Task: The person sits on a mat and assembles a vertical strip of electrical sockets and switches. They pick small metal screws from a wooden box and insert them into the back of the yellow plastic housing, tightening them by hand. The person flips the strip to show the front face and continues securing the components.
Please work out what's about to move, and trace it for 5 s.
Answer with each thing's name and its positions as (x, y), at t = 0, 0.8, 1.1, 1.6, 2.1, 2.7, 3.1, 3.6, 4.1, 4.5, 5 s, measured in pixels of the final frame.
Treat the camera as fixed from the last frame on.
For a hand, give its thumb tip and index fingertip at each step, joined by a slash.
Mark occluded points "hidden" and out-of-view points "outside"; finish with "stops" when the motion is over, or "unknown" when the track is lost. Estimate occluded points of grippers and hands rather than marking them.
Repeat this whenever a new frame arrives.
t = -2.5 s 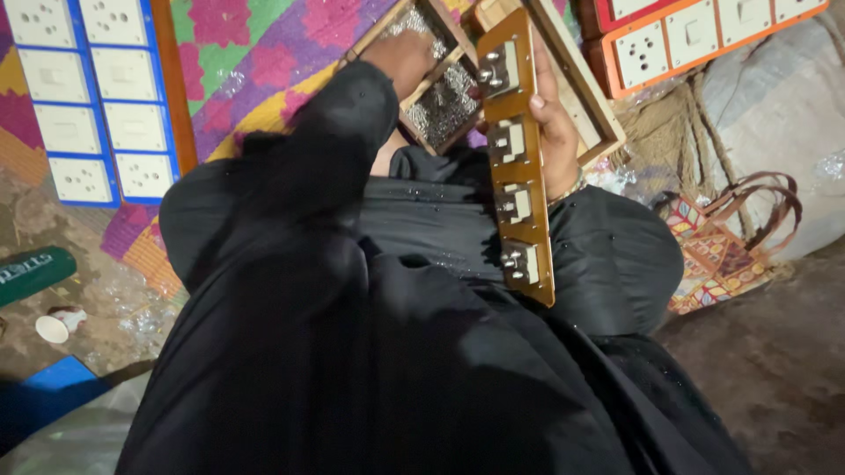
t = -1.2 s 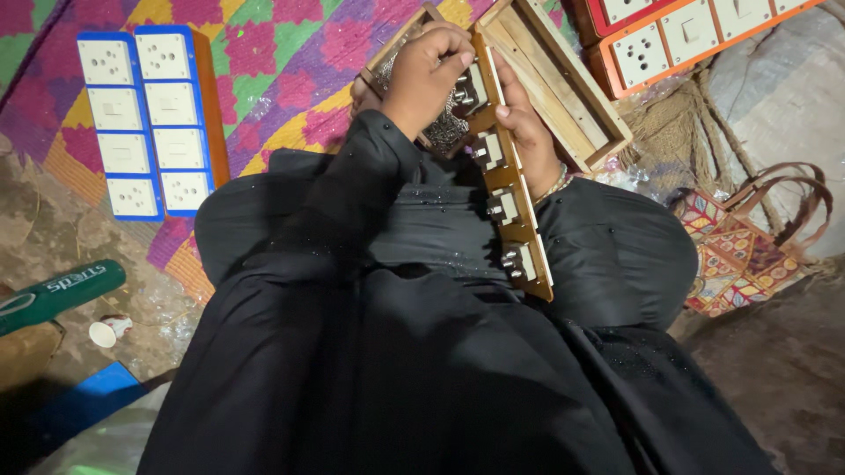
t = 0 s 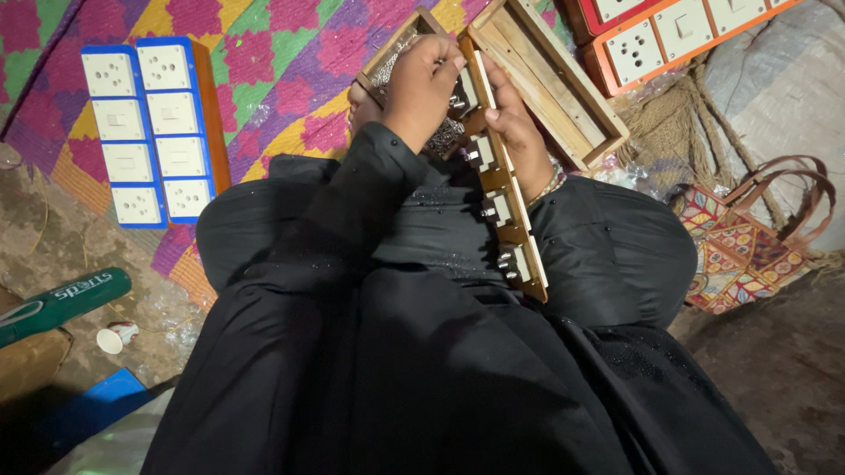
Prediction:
yellow socket and switch strip: (500, 169) (497, 166) (499, 168) (497, 167) (496, 167) (496, 170) (494, 165) (469, 172) (462, 164) (496, 142) (496, 141)
left hand: (459, 60)/(456, 63) (458, 63)/(453, 63) (459, 72)/(460, 62) (448, 67)/(452, 63) (435, 77)/(455, 64) (438, 86)/(465, 64) (462, 68)/(438, 22) (434, 96)/(449, 39) (424, 85)/(438, 28) (418, 81)/(417, 66) (410, 98)/(407, 97)
right hand: (490, 115)/(484, 58) (484, 114)/(473, 60) (491, 117)/(480, 61) (486, 112)/(477, 56) (485, 112)/(474, 55) (485, 115)/(476, 57) (483, 116)/(475, 60) (433, 163)/(453, 75) (431, 167)/(445, 102) (481, 130)/(498, 67) (487, 130)/(487, 71)

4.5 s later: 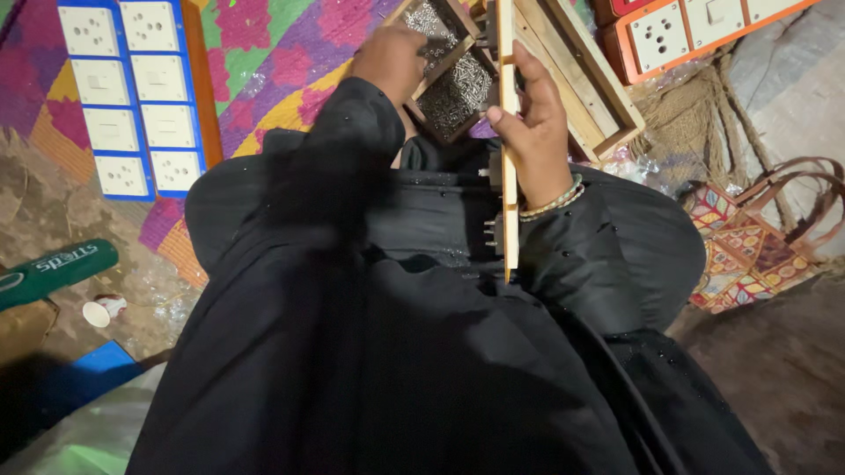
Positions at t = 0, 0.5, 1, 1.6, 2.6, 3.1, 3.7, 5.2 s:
left hand: (425, 57)/(425, 40) (416, 75)/(412, 73) (442, 46)/(434, 42) (472, 58)/(472, 50) (469, 57)/(466, 53) (473, 63)/(468, 57) (471, 65)/(470, 58) (451, 81)/(471, 73)
right hand: (491, 115)/(513, 47) (498, 116)/(501, 50) (499, 107)/(497, 45) (498, 108)/(493, 51) stops

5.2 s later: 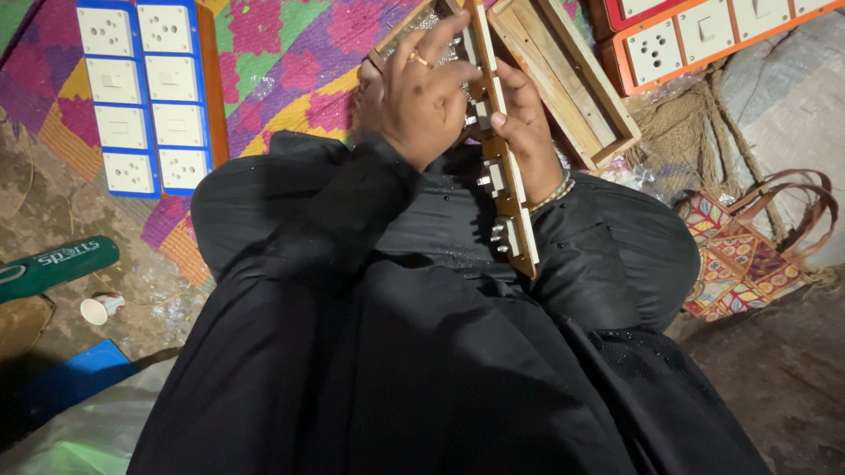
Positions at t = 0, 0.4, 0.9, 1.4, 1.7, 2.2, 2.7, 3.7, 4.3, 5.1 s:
yellow socket and switch strip: (498, 136) (499, 135) (496, 137) (495, 137) (496, 137) (490, 134) (462, 117) (495, 117) stops
left hand: (451, 88)/(471, 81) (452, 100)/(471, 103) (454, 95)/(474, 91) (453, 95)/(473, 72) (457, 97)/(478, 82) (475, 75)/(449, 27) (434, 52)/(411, 13) (428, 38)/(417, 10) (409, 85)/(408, 82) (470, 68)/(471, 67)
right hand: (494, 120)/(492, 66) (495, 118)/(491, 63) (493, 121)/(492, 64) (495, 121)/(491, 65) (494, 121)/(494, 65) (485, 127)/(487, 68) (456, 157)/(461, 77) (495, 142)/(505, 54) (501, 141)/(509, 53) (492, 135)/(492, 58)

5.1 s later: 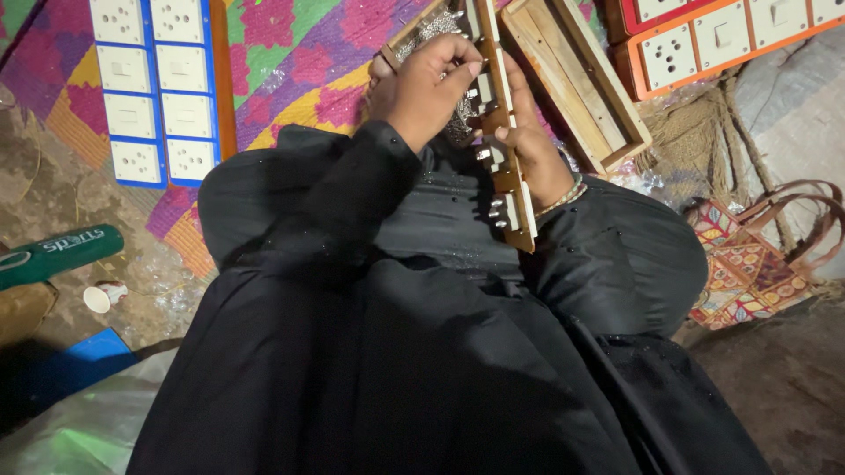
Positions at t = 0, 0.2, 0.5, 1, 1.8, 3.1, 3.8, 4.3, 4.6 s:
yellow socket and switch strip: (499, 112) (497, 111) (496, 112) (494, 114) (494, 115) (493, 114) (493, 109) (474, 101) (465, 94)
left hand: (480, 66)/(481, 64) (483, 63)/(481, 61) (478, 65)/(478, 65) (474, 60)/(476, 57) (462, 71)/(466, 65) (457, 83)/(477, 78) (479, 68)/(440, 34) (452, 57)/(434, 9) (443, 47)/(422, 3)
right hand: (501, 134)/(502, 55) (500, 134)/(497, 55) (501, 136)/(499, 58) (499, 137)/(497, 57) (499, 137)/(496, 59) (499, 138)/(496, 61) (486, 137)/(493, 52) (460, 157)/(479, 68) (457, 152)/(472, 78)

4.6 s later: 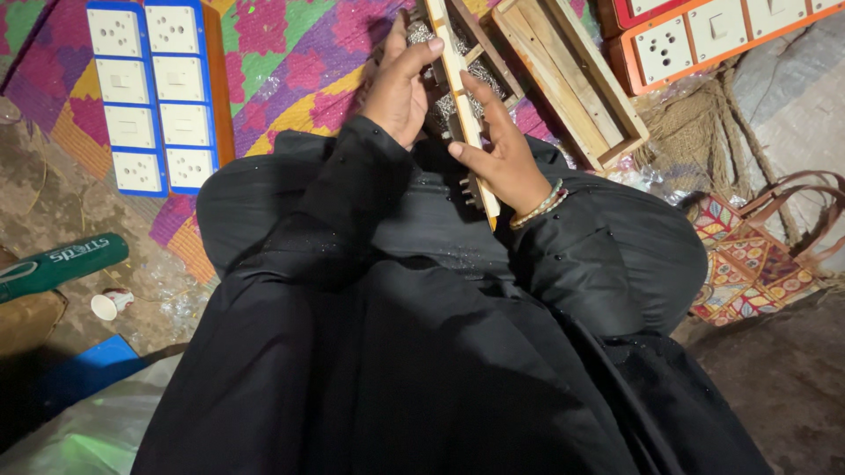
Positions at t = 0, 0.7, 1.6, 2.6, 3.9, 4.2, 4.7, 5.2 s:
yellow socket and switch strip: (457, 92) (501, 62) (500, 68) (490, 76) stops
left hand: (434, 47)/(414, 5) (417, 83)/(419, 80) (435, 59)/(433, 56) (477, 66)/(479, 59) (480, 75)/(478, 67) (480, 74)/(478, 68) (474, 76)/(478, 65) (460, 83)/(482, 72)
right hand: (449, 151)/(463, 76) (486, 126)/(503, 58) (495, 118)/(505, 59) (490, 122)/(496, 63) stops

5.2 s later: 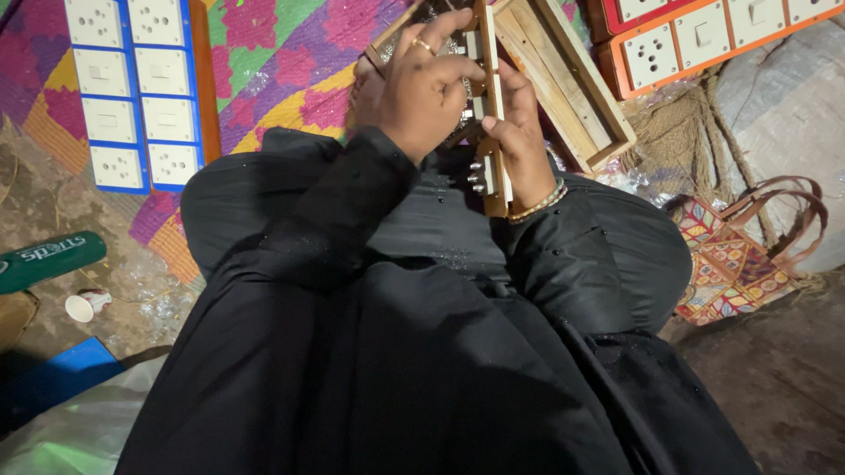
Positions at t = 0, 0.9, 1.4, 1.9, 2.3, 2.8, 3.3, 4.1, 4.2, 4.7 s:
left hand: (453, 80)/(475, 70) (472, 73)/(472, 63) (473, 68)/(469, 65) (469, 72)/(468, 64) (452, 57)/(447, 54) (407, 85)/(398, 77) (405, 69)/(405, 69) (472, 63)/(471, 58) stops

